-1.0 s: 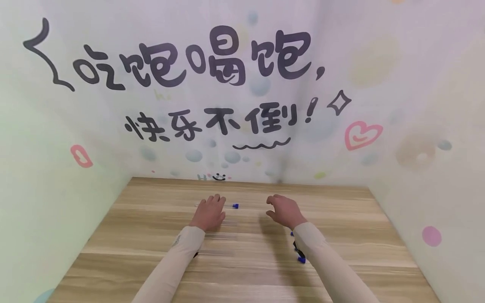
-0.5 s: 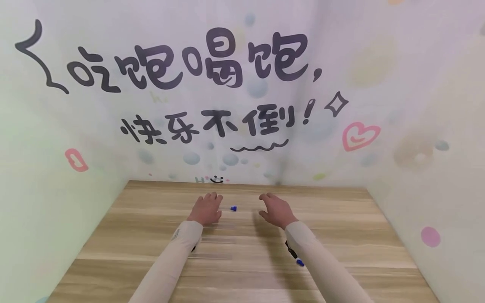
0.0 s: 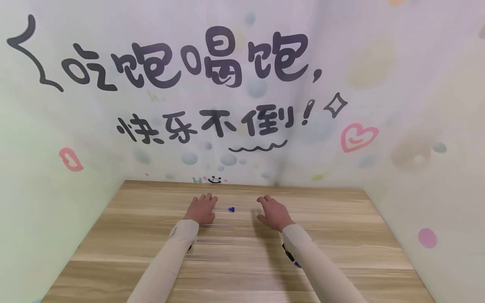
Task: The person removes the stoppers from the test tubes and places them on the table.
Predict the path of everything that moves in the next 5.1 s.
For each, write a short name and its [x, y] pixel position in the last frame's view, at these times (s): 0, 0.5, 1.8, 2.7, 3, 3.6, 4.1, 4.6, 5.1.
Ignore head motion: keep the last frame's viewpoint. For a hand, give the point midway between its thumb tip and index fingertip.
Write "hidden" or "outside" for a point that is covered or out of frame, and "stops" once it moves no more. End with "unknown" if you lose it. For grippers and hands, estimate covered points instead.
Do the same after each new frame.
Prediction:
clear glass test tube: [211, 209] [211, 209] [221, 210] [232, 215] [235, 217] [238, 219] stops
blue stopper: [232, 210] [232, 210] [241, 210] [253, 216] [256, 218] [260, 219] stops
left hand: [214, 207] [211, 209] [217, 211] [227, 213] [230, 216] stops
right hand: [257, 208] [253, 211] [249, 209] [252, 217] [253, 221] [256, 222] stops

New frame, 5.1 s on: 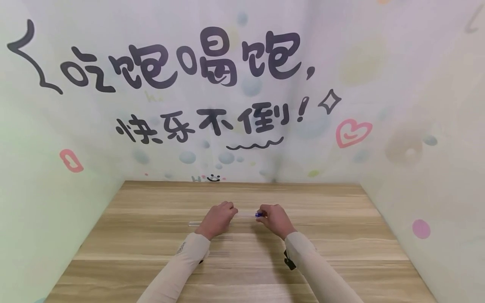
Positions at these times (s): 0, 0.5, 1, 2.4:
clear glass test tube: [238, 215] [236, 212] [223, 207] [211, 208]
blue stopper: [259, 215] [264, 211] [276, 205] [286, 215]
left hand: [231, 214] [229, 212] [219, 207] [207, 210]
right hand: [256, 218] [261, 214] [273, 208] [283, 217]

